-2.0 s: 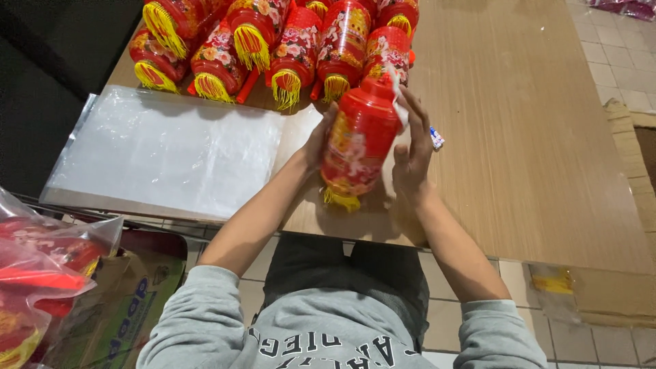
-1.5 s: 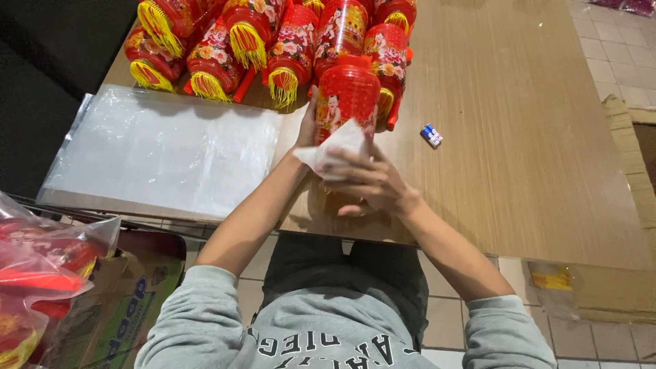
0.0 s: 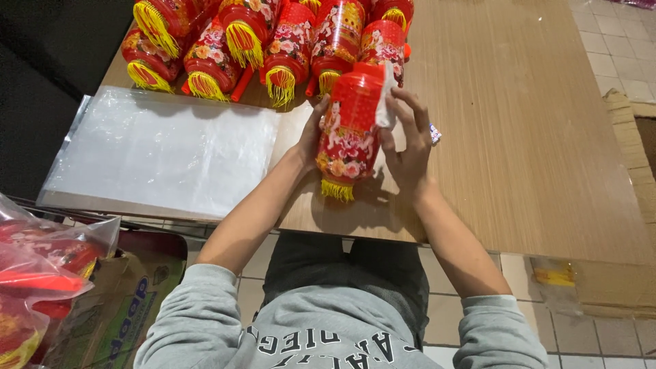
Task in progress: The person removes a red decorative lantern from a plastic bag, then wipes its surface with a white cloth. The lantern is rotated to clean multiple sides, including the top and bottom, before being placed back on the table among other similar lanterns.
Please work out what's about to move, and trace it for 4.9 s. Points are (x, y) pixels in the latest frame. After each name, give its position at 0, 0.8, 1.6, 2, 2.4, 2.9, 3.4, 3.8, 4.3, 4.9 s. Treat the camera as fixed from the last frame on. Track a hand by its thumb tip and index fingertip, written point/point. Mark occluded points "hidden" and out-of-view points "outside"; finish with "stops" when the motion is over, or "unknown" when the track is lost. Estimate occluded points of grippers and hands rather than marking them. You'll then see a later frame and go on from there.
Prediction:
red lantern with yellow tassel: (353, 127) (348, 131) (345, 117) (340, 111) (351, 127) (354, 128) (359, 147) (358, 152) (353, 141) (353, 136)
white cloth: (385, 98) (391, 94) (341, 151) (351, 142) (366, 125) (360, 131) (378, 113) (380, 114) (386, 113) (388, 108)
left hand: (334, 92)/(366, 105) (327, 92)/(367, 101) (308, 87)/(365, 91) (300, 84)/(360, 88) (323, 93)/(367, 96) (336, 102)/(371, 107) (342, 117)/(372, 125) (346, 118)/(370, 110) (337, 109)/(364, 112) (336, 104)/(364, 111)
right hand: (385, 130)/(387, 97) (393, 133)/(393, 92) (336, 171)/(331, 169) (348, 161)/(346, 153) (366, 148)/(362, 129) (357, 156)/(344, 149) (388, 137)/(375, 111) (398, 136)/(387, 101) (399, 136)/(388, 107) (395, 132)/(392, 97)

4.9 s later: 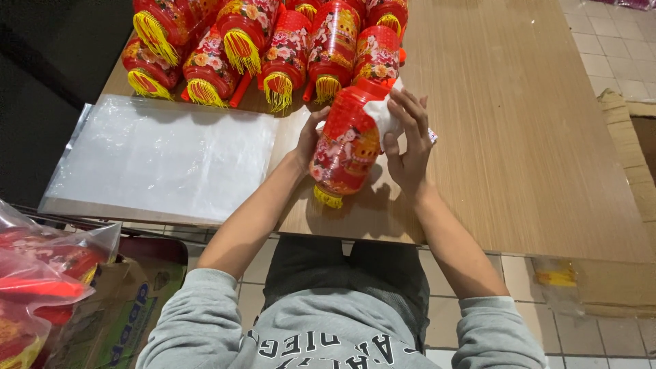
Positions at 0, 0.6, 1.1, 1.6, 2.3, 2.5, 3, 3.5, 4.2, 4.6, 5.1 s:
red lantern with yellow tassel: (351, 140) (352, 141) (347, 141) (344, 120) (341, 116) (343, 119) (348, 118) (347, 119) (355, 132) (354, 142) (354, 137)
white cloth: (384, 113) (391, 109) (389, 104) (343, 134) (346, 138) (347, 144) (344, 144) (349, 145) (376, 106) (384, 114) (378, 111)
left hand: (333, 109)/(361, 116) (320, 104)/(369, 116) (316, 98)/(367, 109) (312, 96)/(365, 105) (303, 91)/(358, 95) (308, 99)/(363, 99) (319, 97)/(356, 99) (310, 98)/(363, 101) (335, 113)/(363, 117) stops
right hand: (392, 136)/(388, 102) (397, 130)/(398, 100) (396, 130)/(391, 102) (363, 176)/(339, 154) (343, 164)/(341, 159) (350, 172)/(339, 162) (341, 168)/(336, 170) (346, 170)/(341, 168) (380, 134)/(373, 115) (391, 137)/(384, 111) (390, 131)/(382, 115)

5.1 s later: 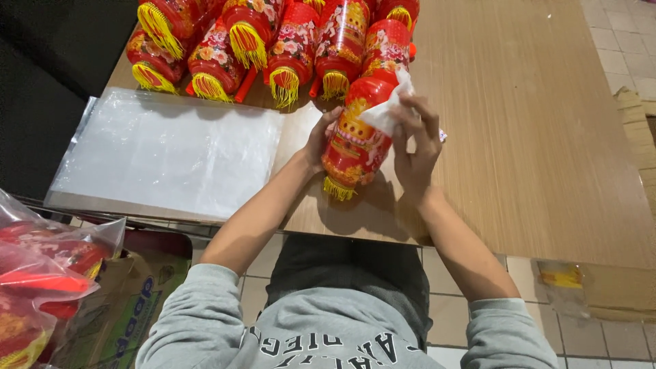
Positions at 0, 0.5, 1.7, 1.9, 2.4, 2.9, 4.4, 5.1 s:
red lantern with yellow tassel: (362, 132) (359, 132) (360, 128) (360, 126) (360, 137) (345, 111) (360, 119) (356, 114)
white cloth: (388, 106) (396, 106) (376, 127) (376, 127) (384, 119) (362, 127) (374, 125) (374, 117)
left hand: (343, 109)/(371, 114) (338, 110)/(370, 114) (341, 103)/(373, 106) (336, 103)/(369, 106) (339, 112)/(370, 116) (313, 90)/(357, 87) (335, 96)/(372, 100) (327, 90)/(360, 92)
right hand: (400, 127)/(392, 110) (405, 130)/(403, 100) (390, 158)/(368, 143) (373, 144)/(364, 138) (394, 143)/(387, 109) (369, 153)/(358, 127) (389, 150)/(376, 112) (375, 141)/(367, 122)

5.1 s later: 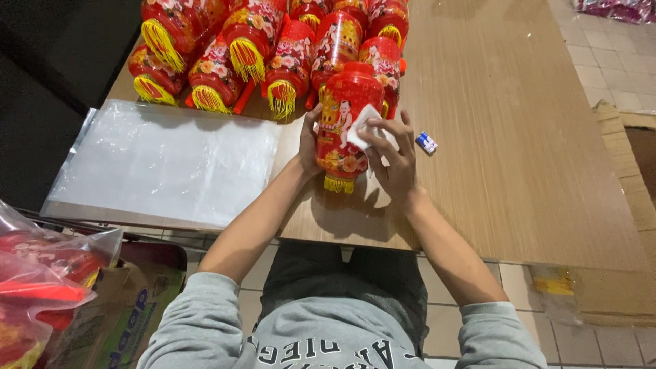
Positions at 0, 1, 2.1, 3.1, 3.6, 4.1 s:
white cloth: (365, 128) (370, 129) (346, 153) (358, 148) (362, 145) (349, 149)
left hand: (320, 103)/(352, 105) (323, 104)/(353, 109) (311, 105)/(337, 106) (309, 105)/(342, 106) (312, 107)/(350, 110) (311, 109)/(338, 110)
right hand: (367, 151)/(359, 133) (372, 145)/(364, 125) (343, 191)/(330, 177) (353, 180)/(341, 172) (358, 169)/(345, 167) (339, 187)/(327, 188)

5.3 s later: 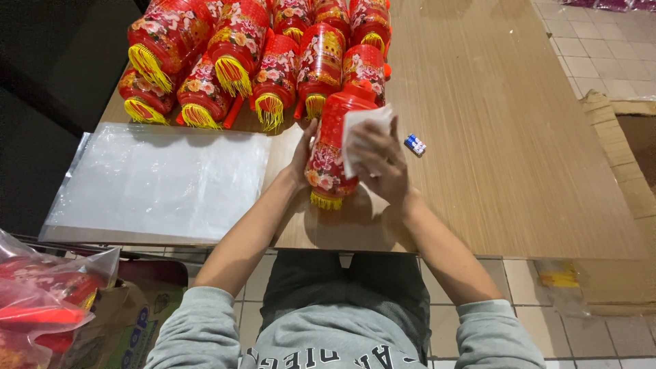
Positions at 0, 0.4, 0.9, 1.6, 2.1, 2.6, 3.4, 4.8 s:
red lantern with yellow tassel: (340, 144) (351, 149) (346, 147) (349, 155) (351, 160) (348, 173) (351, 167) (334, 135)
white cloth: (363, 135) (381, 128) (383, 124) (383, 124) (396, 131) (387, 145) (397, 142) (338, 163)
left hand: (319, 120)/(350, 124) (339, 139)/(360, 123) (322, 123)/(349, 135) (335, 139)/(359, 126) (333, 154)/(359, 133) (334, 156)/(363, 144) (336, 147)/(362, 140) (305, 115)/(339, 117)
right hand: (353, 164)/(346, 152) (379, 145)/(373, 124) (386, 140)/(384, 108) (386, 138)/(378, 111) (399, 139)/(393, 123) (391, 152)/(371, 122) (399, 143)/(386, 132) (335, 188)/(323, 177)

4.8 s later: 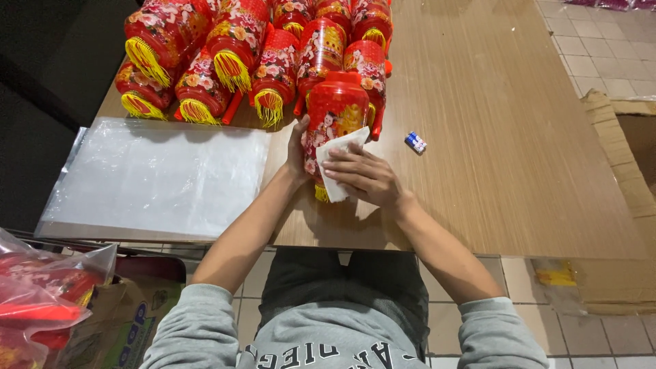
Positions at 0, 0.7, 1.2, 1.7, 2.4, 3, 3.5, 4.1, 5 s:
right hand: (336, 185)/(324, 174) (350, 163)/(337, 151) stops

